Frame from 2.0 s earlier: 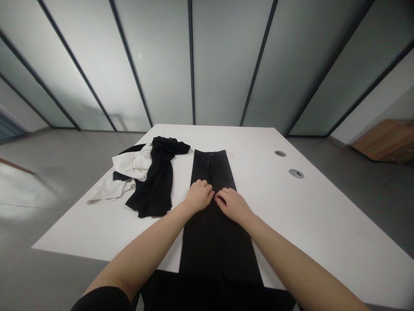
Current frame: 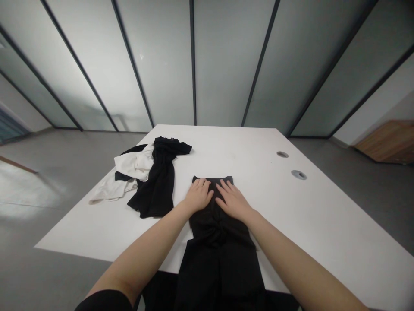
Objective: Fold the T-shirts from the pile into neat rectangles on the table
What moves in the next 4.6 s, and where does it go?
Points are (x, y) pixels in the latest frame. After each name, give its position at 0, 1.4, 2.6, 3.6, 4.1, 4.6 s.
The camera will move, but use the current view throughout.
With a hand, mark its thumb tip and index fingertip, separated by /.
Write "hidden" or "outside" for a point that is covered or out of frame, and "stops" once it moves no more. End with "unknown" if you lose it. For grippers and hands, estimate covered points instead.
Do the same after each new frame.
black trousers: (220, 235) (220, 231) (219, 179) (222, 187) (218, 182) (219, 184)
left hand: (212, 191)/(210, 185) (199, 186)/(193, 196) (199, 132)/(203, 138) (205, 174)/(209, 182) (200, 174)/(202, 172) (205, 184)/(208, 183)
right hand: (216, 198)/(216, 185) (232, 197)/(241, 208) (240, 135)/(232, 144) (236, 180)/(234, 179) (234, 184)/(231, 172) (236, 190)/(228, 180)

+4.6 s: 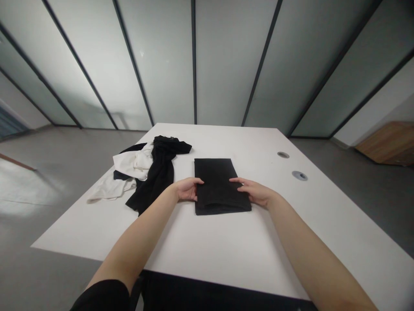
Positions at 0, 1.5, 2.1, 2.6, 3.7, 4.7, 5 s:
black trousers: (219, 185) (216, 177) (219, 173) (217, 172) (220, 218) stops
left hand: (205, 185)/(208, 184) (214, 190)/(214, 184) (215, 194)/(213, 178) (214, 195)/(210, 178) (214, 189)/(217, 180) (198, 179)/(193, 172) (196, 177)/(194, 177)
right hand: (236, 192)/(229, 180) (227, 184)/(221, 178) (223, 187)/(222, 177) (225, 184)/(223, 177) (216, 190)/(212, 184) (229, 181)/(232, 174) (230, 182)/(232, 179)

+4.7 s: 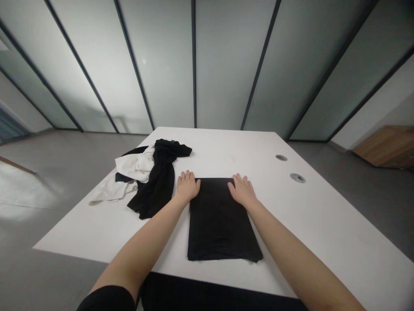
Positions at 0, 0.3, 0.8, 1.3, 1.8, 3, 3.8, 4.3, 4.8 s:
left hand: (198, 181)/(194, 174) (196, 179)/(195, 179) (197, 177)/(196, 175) (197, 175)/(195, 172) (197, 175)/(195, 173) (195, 175)/(196, 174) (205, 180)/(208, 175) (206, 184)/(201, 175) (197, 178)/(193, 182)
right hand: (228, 183)/(231, 176) (230, 184)/(231, 181) (232, 183)/(232, 177) (235, 183)/(235, 172) (236, 177)/(236, 171) (233, 181)/(229, 176) (220, 188)/(216, 179) (226, 184)/(229, 177) (231, 183)/(234, 184)

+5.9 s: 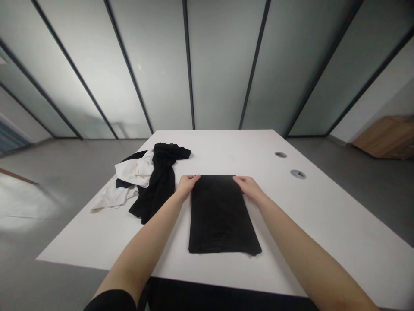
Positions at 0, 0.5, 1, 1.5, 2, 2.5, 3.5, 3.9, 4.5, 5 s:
black trousers: (220, 213) (220, 212) (220, 209) (220, 210) (221, 208) (221, 208) (221, 208) (222, 205) (215, 194) (227, 182)
left hand: (203, 175)/(200, 181) (202, 173)/(200, 176) (198, 170)/(197, 175) (200, 171)/(198, 176) (198, 171)/(198, 175) (198, 178)/(193, 172) (208, 185)/(200, 176) (217, 192)/(214, 181) (207, 184)/(201, 175) (222, 198)/(216, 183)
right hand: (231, 178)/(230, 183) (232, 177)/(231, 180) (234, 178)/(231, 173) (232, 179)/(230, 178) (234, 179)/(233, 172) (235, 180)/(238, 173) (229, 183)/(231, 174) (217, 192)/(217, 180) (212, 199)/(211, 186) (224, 185)/(221, 178)

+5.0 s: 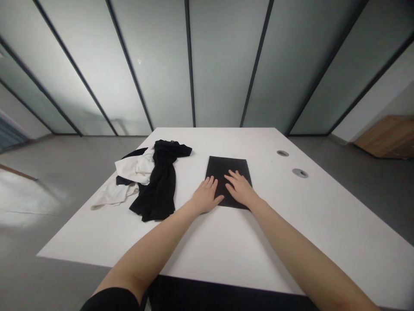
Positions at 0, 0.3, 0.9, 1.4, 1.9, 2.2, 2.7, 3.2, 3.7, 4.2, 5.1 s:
black trousers: (228, 181) (219, 173) (223, 170) (224, 171) (223, 180) (223, 182) (220, 208) (217, 203) (213, 198) (213, 199) (260, 175)
left hand: (223, 197)/(218, 181) (215, 188)/(208, 175) (211, 189)/(212, 185) (208, 193)/(209, 189) (224, 213)/(230, 207) (224, 213)/(226, 213) (232, 203)/(234, 201) (220, 193)/(217, 181) (214, 189)/(209, 177) (215, 189)/(209, 178) (219, 192)/(217, 185)
right hand: (226, 184)/(223, 177) (223, 188)/(219, 179) (228, 187)/(225, 183) (235, 180)/(238, 187) (249, 179)/(249, 173) (246, 178)/(248, 178) (231, 189)/(235, 189) (239, 181)/(239, 173) (238, 179)/(237, 171) (241, 183)/(233, 175) unknown

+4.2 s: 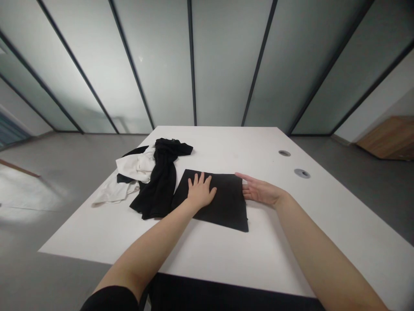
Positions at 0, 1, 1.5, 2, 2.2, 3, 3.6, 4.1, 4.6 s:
black trousers: (214, 198) (262, 175) (282, 165) (299, 164) stops
crumpled black shirt: (162, 178) (162, 178) (162, 178) (162, 178) (162, 178) (163, 173) (203, 181) (215, 178) (236, 171)
left hand: (215, 188)/(210, 177) (220, 191)/(217, 185) (219, 192)/(217, 185) (218, 193)/(217, 185) (218, 192)/(217, 185) (171, 165)/(167, 162) (204, 173)/(204, 168) (221, 195)/(225, 192) (214, 184)/(211, 181)

